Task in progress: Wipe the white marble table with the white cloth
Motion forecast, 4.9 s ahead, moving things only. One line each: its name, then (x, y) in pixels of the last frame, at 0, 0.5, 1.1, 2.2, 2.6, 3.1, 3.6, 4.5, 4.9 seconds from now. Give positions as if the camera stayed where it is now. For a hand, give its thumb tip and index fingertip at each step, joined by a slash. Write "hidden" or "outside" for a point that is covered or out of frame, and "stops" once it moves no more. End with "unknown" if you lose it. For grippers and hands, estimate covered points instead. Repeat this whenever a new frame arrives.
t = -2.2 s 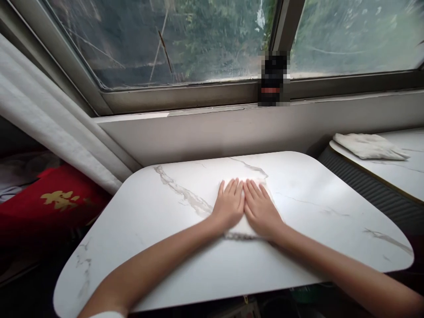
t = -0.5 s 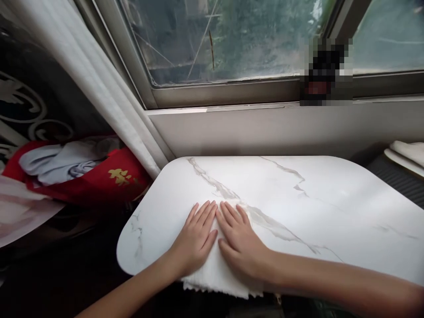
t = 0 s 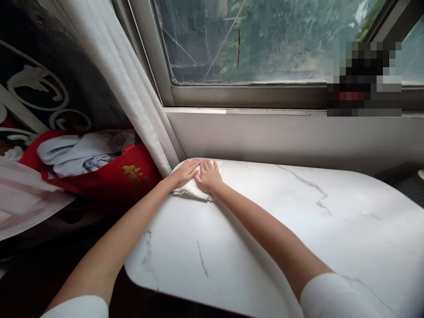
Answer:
white cloth: (197, 181) (191, 185) (161, 234) (239, 263) (249, 196) (255, 180) (336, 299) (306, 199) (408, 305)
left hand: (197, 170)/(202, 162) (190, 175)/(195, 166) (162, 213)/(171, 195) (233, 242)/(233, 217) (246, 183)/(245, 172) (254, 171)/(251, 162) (332, 284)/(320, 243) (306, 185)/(295, 174) outside/(383, 245)
right hand: (196, 173)/(202, 162) (190, 178)/(196, 166) (159, 225)/(166, 199) (240, 252)/(230, 219) (248, 185)/(244, 171) (258, 173)/(254, 162) (335, 287)/(320, 245) (306, 189)/(296, 176) (399, 288)/(391, 250)

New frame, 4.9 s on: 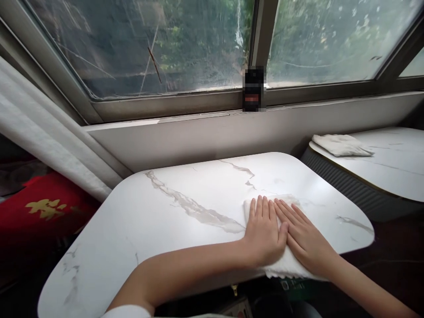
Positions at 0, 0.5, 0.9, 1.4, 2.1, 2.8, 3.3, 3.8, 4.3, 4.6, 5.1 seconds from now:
white cloth: (283, 236) (258, 170) (278, 186) (327, 216) (289, 171) (284, 191) (261, 173) (285, 253) (235, 170) (236, 173) (230, 244)
left hand: (288, 223)/(275, 201) (255, 160)/(250, 156) (278, 174)/(268, 166) (330, 201)/(316, 187) (291, 163)/(282, 157) (286, 179)/(282, 170) (262, 163)/(257, 157) (286, 241)/(283, 216) (233, 160)/(234, 156) (233, 163)/(231, 159) (230, 230)/(230, 208)
right hand: (281, 227)/(273, 203) (256, 162)/(249, 156) (277, 177)/(268, 168) (327, 205)/(314, 188) (290, 165)/(283, 158) (286, 182)/(281, 170) (263, 166)/(259, 158) (284, 251)/(280, 220) (235, 166)/(234, 157) (235, 169)/(232, 160) (230, 240)/(222, 212)

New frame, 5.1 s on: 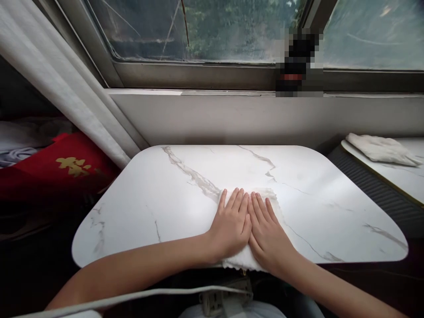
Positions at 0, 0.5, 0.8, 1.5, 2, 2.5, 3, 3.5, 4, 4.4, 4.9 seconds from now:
white cloth: (248, 230) (219, 157) (221, 163) (200, 189) (196, 164) (168, 226) (166, 157) (125, 223) (146, 181) (172, 166) (196, 245)
left hand: (249, 217)/(250, 196) (218, 147)/(220, 143) (220, 154)/(222, 149) (198, 172)/(199, 164) (196, 153)/(198, 147) (166, 207)/(173, 189) (166, 147)/(170, 141) (123, 210)/(134, 188) (145, 170)/(151, 160) (172, 157)/(174, 149) (193, 235)/(198, 207)
right hand: (248, 226)/(244, 198) (219, 152)/(221, 142) (221, 161)/(222, 150) (199, 181)/(199, 164) (193, 161)/(197, 147) (164, 215)/(167, 191) (166, 148)/(170, 139) (116, 220)/(126, 192) (143, 172)/(148, 159) (172, 161)/(173, 149) (197, 248)/(188, 214)

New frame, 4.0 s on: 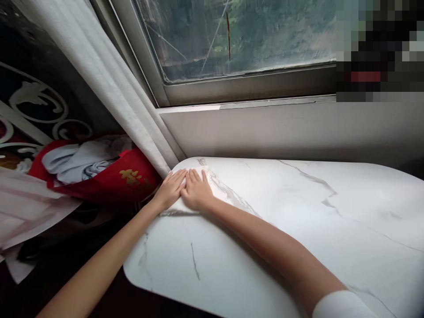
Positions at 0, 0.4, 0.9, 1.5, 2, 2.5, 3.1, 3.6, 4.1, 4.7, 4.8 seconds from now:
white cloth: (184, 194) (208, 180) (241, 295) (248, 171) (280, 246) (286, 213) (298, 199) (381, 294) (318, 180) outside outside
left hand: (184, 183)/(189, 173) (208, 171)/(210, 162) (234, 275)/(241, 240) (247, 163)/(246, 155) (279, 229)/(277, 206) (286, 197)/(284, 182) (297, 186)/(293, 173) (385, 273)/(369, 235) (319, 168)/(311, 158) outside outside
right hand: (183, 187)/(187, 172) (208, 176)/(210, 163) (242, 299)/(231, 249) (251, 166)/(247, 156) (285, 239)/(277, 210) (288, 199)/(283, 182) (302, 192)/(294, 175) (386, 282)/(377, 241) (323, 172)/(314, 160) outside outside

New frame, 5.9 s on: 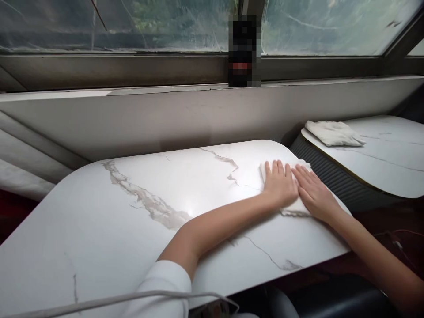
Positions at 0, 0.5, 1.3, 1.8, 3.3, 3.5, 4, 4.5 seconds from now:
white cloth: (293, 189) (270, 195) (252, 217) (222, 187) (183, 166) (181, 174) (145, 279) (142, 172)
left hand: (295, 179)/(287, 164) (272, 182)/(267, 167) (255, 204)/(251, 184) (218, 170)/(219, 160) (178, 155)/(181, 147) (176, 163)/(179, 153) (147, 253)/(156, 221) (137, 161)/(142, 153)
right hand: (298, 185)/(290, 166) (275, 187)/(268, 167) (255, 214)/(250, 188) (221, 179)/(219, 163) (181, 160)/(181, 148) (179, 168)/(179, 155) (147, 270)/(139, 233) (136, 167)/(139, 153)

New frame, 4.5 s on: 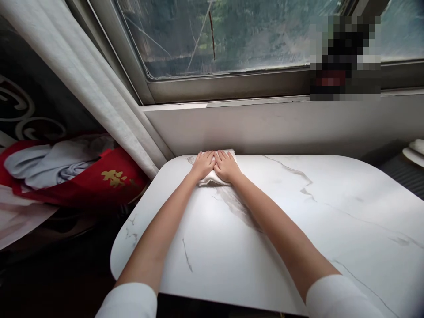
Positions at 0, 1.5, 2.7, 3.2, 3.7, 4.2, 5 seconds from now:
white cloth: (215, 169) (175, 180) (202, 183) (217, 260) (228, 169) (281, 261) (259, 166)
left hand: (214, 159)/(215, 153) (175, 167)/(180, 163) (200, 172)/(201, 164) (216, 239)/(218, 213) (227, 157)/(227, 151) (285, 247)/(278, 213) (260, 160)/(259, 151)
right hand: (215, 163)/(215, 152) (174, 178)/(180, 163) (202, 177)/(203, 164) (213, 256)/(208, 220) (227, 164)/(228, 153) (280, 259)/(268, 222) (264, 161)/(261, 151)

